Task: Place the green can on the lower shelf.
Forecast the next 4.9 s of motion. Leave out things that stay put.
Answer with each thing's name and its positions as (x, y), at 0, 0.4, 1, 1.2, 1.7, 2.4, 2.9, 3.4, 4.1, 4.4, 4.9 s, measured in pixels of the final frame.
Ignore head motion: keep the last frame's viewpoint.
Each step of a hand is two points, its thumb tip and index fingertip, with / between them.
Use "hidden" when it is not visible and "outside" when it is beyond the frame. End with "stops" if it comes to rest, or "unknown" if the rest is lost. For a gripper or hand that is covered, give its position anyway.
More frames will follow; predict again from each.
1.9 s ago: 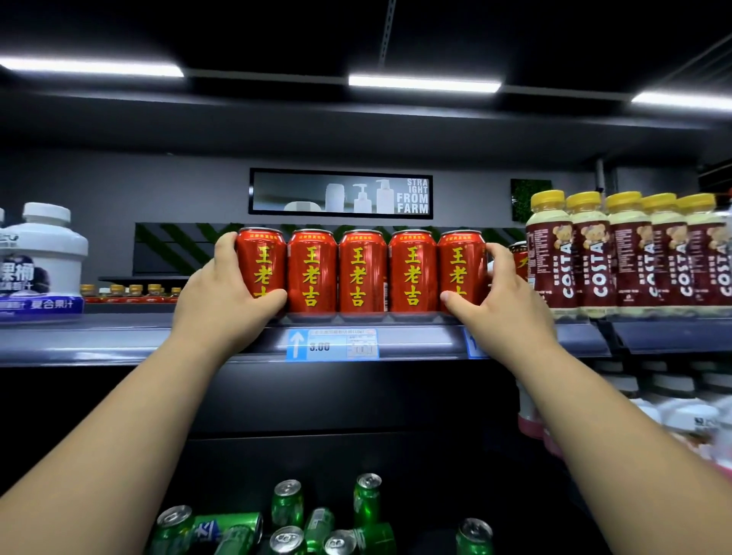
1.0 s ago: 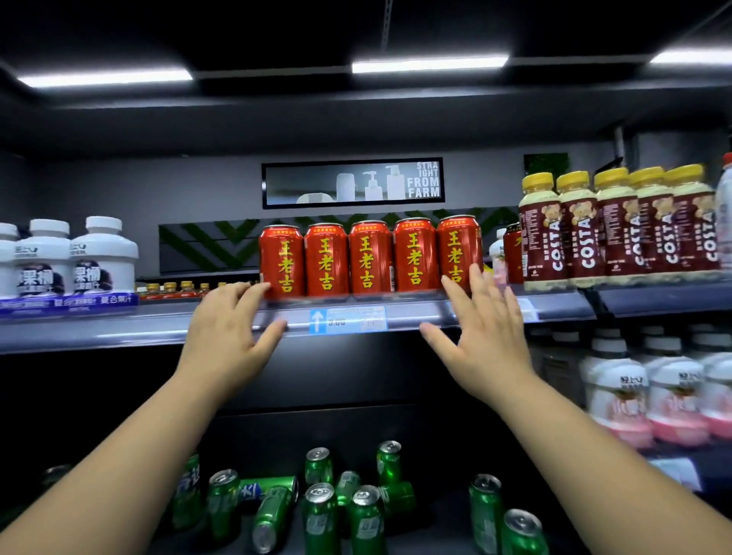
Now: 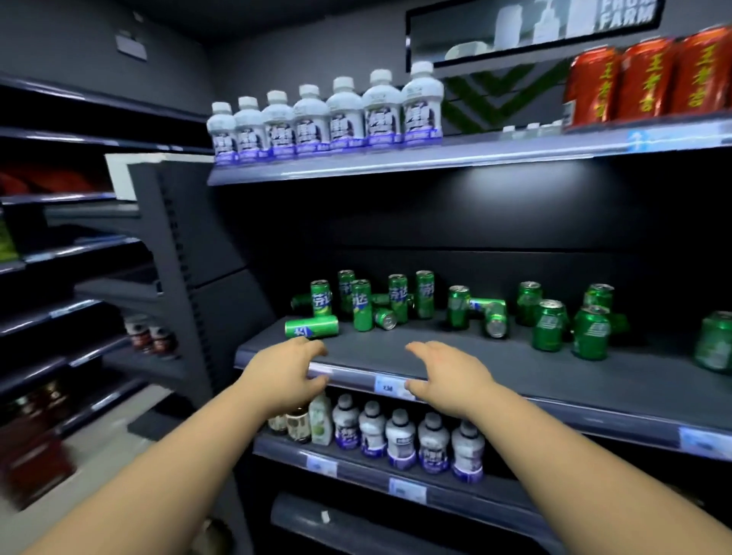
slim green Fanta can: (312, 327) (312, 327) (312, 327) (312, 324) (313, 331) (297, 322) (302, 327) (303, 326) (303, 313) stops
slim green Fanta can: (321, 299) (321, 299) (321, 299) (321, 299) (321, 299) (322, 321) (323, 328) (324, 328) stops
slim green Fanta can: (301, 301) (301, 301) (301, 301) (301, 301) (301, 301) (301, 301) (301, 301) (301, 301) (308, 290) (317, 293) (321, 295)
left hand: (328, 376)/(327, 349) (317, 363)/(316, 343) (299, 331)/(296, 318) (298, 322)/(298, 312) (294, 339)/(300, 320) (302, 313)/(297, 293) (306, 331)/(304, 307) (304, 327)/(306, 311) (308, 299)/(303, 286) (313, 295)/(312, 292) (311, 299)/(312, 286)
right hand: (405, 379)/(405, 337) (377, 359)/(379, 330) (333, 333)/(336, 314) (324, 330)/(331, 312) (312, 303)/(330, 284) (311, 314)/(328, 298) (314, 328)/(326, 301) (316, 318)/(327, 303) (338, 274)/(342, 263) stops

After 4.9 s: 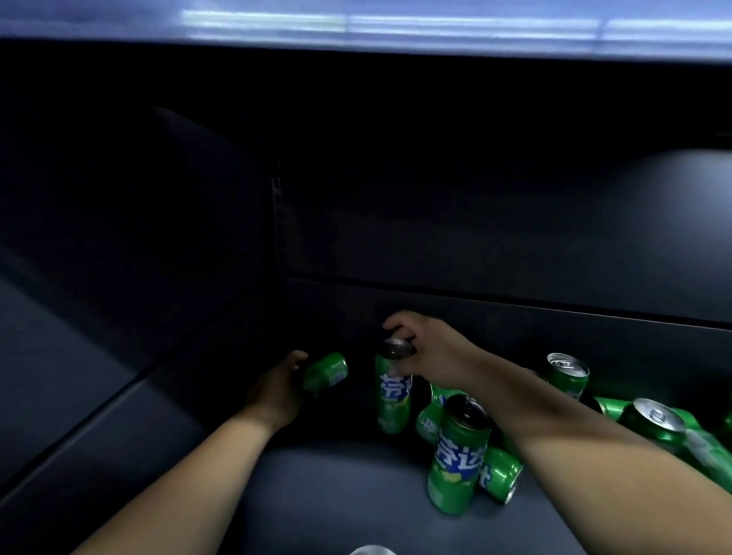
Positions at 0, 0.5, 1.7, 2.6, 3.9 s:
slim green Fanta can: (321, 374) (332, 373) outside outside (374, 485)
slim green Fanta can: (395, 386) (410, 383) outside outside (453, 488)
left hand: (305, 391)/(303, 355) (342, 386)/(314, 328) outside outside (372, 519)/(390, 459)
right hand: (389, 373)/(383, 326) (414, 356)/(420, 292) outside outside (454, 510)/(449, 453)

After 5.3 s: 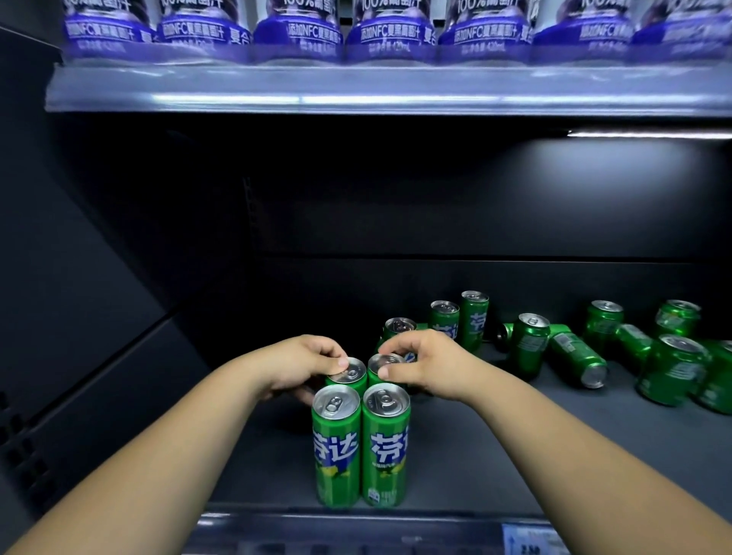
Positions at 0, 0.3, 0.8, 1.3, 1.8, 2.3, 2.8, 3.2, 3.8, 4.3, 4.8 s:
slim green Fanta can: (385, 370) (385, 372) (390, 384) stops
slim green Fanta can: (398, 330) (398, 330) (398, 330) (401, 351) (408, 359) (448, 388) (433, 451) (431, 449) (427, 448) (429, 442) (429, 442)
slim green Fanta can: (444, 320) (444, 320) (444, 320) (444, 320) (448, 334) (495, 375) (483, 452) (480, 451) (480, 449) (483, 443) (483, 443)
slim green Fanta can: hidden hidden hidden (436, 369) (436, 369) (436, 369) (436, 369) (436, 369) (436, 369) (436, 369) (416, 361)
left hand: (348, 364)/(349, 369) (348, 362)/(350, 370) (358, 355)/(361, 356) (406, 345)/(411, 309) (418, 344)/(421, 309) (462, 376)/(461, 333) (468, 448)/(448, 384) (457, 434)/(446, 383) (451, 437)/(441, 386) (411, 353)/(408, 318) (380, 351)/(382, 327)
right hand: (377, 371)/(378, 358) (380, 374)/(381, 363) (397, 364)/(393, 345) (443, 342)/(452, 312) (447, 328)/(453, 297) (501, 360)/(511, 323) (491, 444)/(503, 385) (494, 436)/(495, 388) (495, 448)/(494, 388) (474, 379)/(477, 342) (427, 384)/(438, 355)

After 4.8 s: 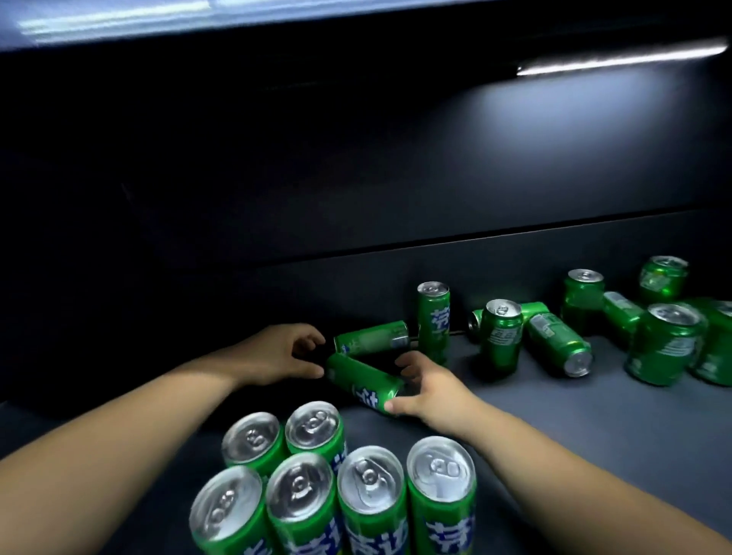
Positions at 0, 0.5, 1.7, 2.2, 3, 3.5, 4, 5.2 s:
slim green Fanta can: (366, 383) (381, 379) (425, 377) (417, 392) (423, 399) (424, 412) (423, 412) (423, 420)
slim green Fanta can: (371, 339) (370, 338) (368, 377) (366, 393) (376, 411) (367, 420) (377, 426) (368, 429)
left hand: (321, 378)/(324, 345) (341, 358)/(343, 334) (367, 367)/(384, 329) (379, 378)/(369, 351) (390, 370)/(366, 389) (378, 390)/(382, 407) (395, 425)/(394, 398) (423, 464)/(386, 379)
right hand: (380, 413)/(395, 368) (397, 402)/(420, 365) (423, 362)/(423, 320) (417, 375)/(416, 337) (415, 383)/(413, 379) (415, 390)/(406, 400) (417, 411)/(397, 397) (444, 415)/(432, 365)

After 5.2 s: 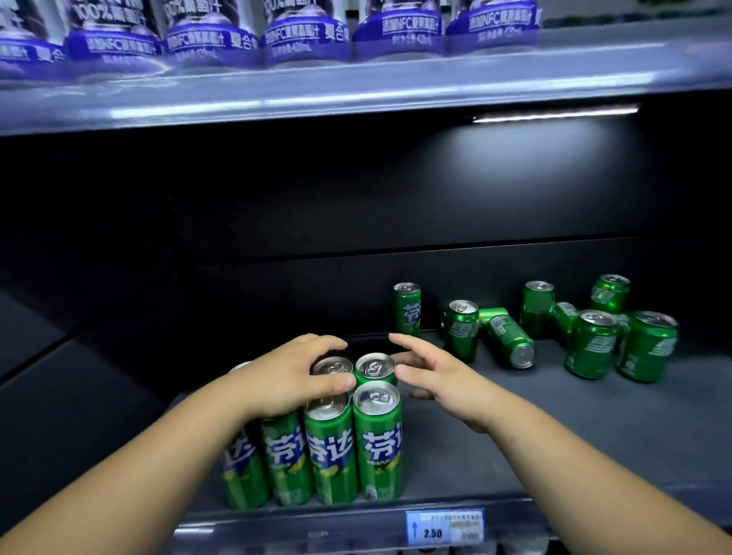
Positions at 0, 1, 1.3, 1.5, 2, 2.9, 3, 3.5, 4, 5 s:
slim green Fanta can: (407, 310) (411, 315) (408, 319) (405, 321) (404, 323) (402, 323) (402, 323) (405, 324) (410, 297) (428, 439)
slim green Fanta can: (489, 316) (489, 316) (489, 316) (489, 316) (489, 316) (479, 316) (479, 314) (438, 311) (444, 280) (433, 373)
short green Sprite can: (461, 331) (461, 331) (461, 331) (465, 326) (475, 350) stops
left hand: (360, 383)/(351, 342) (418, 321)/(420, 294) (423, 312)/(426, 284) (419, 313)/(422, 280) (411, 305)/(414, 277) (409, 309)/(408, 285) (408, 310)/(408, 287) (412, 313)/(412, 289) (419, 286)/(418, 257) (436, 435)/(445, 377)
right hand: (389, 367)/(387, 335) (491, 343)/(495, 321) (479, 323)/(478, 296) (460, 327)/(456, 291) (466, 323)/(463, 296) (461, 325)/(455, 302) (458, 320)/(457, 298) (435, 310)/(431, 280) (440, 273)/(437, 239) (433, 389)/(423, 353)

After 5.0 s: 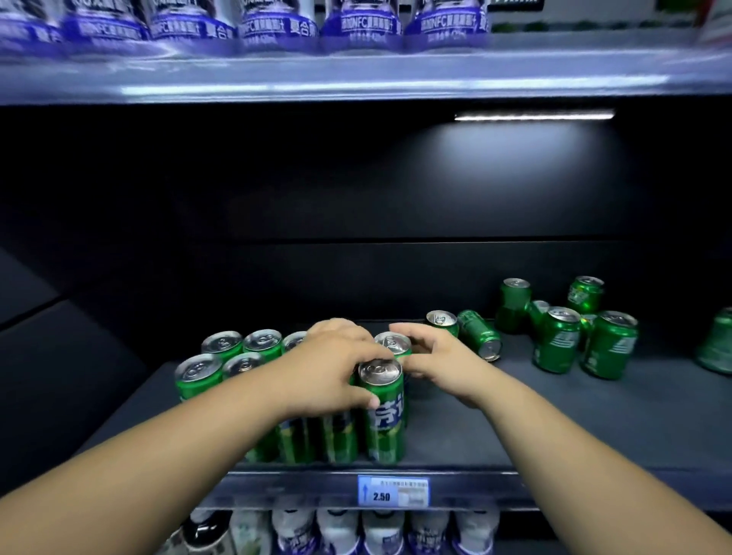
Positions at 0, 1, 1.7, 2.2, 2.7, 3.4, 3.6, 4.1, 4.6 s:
short green Sprite can: (441, 324) (441, 324) (441, 324) (448, 335) (448, 347) (488, 379) (486, 397) (475, 413) (474, 412)
short green Sprite can: (478, 334) (478, 334) (478, 334) (486, 329) (489, 338) (532, 379) (533, 399) (530, 414) (526, 414)
left hand: (383, 403)/(400, 353) (377, 416)/(377, 329) (486, 371)/(475, 309) (473, 353)/(448, 313) (463, 353)/(451, 317) (510, 413)/(474, 340) (505, 436)/(490, 371) (505, 460)/(466, 411) (505, 455)/(462, 403)
right hand: (392, 366)/(387, 333) (347, 446)/(393, 341) (474, 351)/(496, 326) (479, 345)/(499, 322) (488, 353)/(502, 323) (525, 400)/(533, 355) (523, 425)/(536, 379) (512, 452)/(537, 394) (513, 450)/(525, 402)

